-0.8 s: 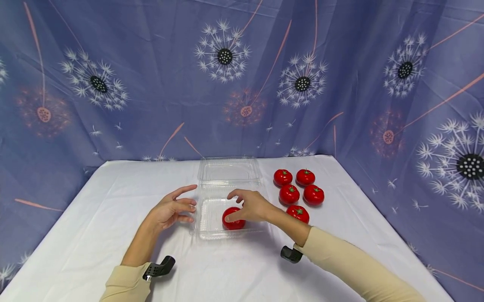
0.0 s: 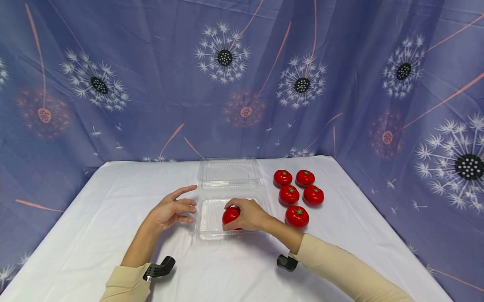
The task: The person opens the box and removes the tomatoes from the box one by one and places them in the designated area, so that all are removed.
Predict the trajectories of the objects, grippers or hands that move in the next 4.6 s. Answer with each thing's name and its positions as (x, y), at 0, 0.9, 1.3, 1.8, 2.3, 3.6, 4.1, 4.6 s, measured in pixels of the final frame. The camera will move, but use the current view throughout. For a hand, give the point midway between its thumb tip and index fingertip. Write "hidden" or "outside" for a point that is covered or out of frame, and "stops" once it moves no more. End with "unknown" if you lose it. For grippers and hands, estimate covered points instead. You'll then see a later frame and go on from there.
red tomato: (234, 219) (234, 215) (238, 209) (242, 207) (243, 207) (244, 204) (245, 203) (251, 199)
right hand: (224, 222) (226, 215) (230, 212) (235, 208) (236, 206) (240, 206) (240, 206) (245, 202)

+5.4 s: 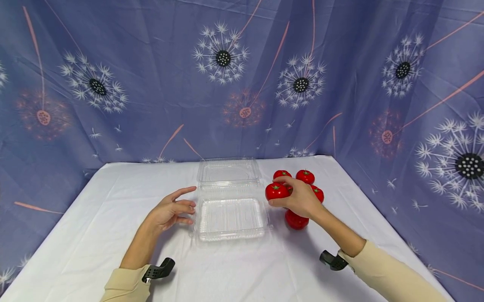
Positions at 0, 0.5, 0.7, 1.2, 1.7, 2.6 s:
red tomato: (277, 193) (303, 196) (313, 199) (323, 212) stops
right hand: (273, 192) (301, 194) (309, 199) (321, 213) stops

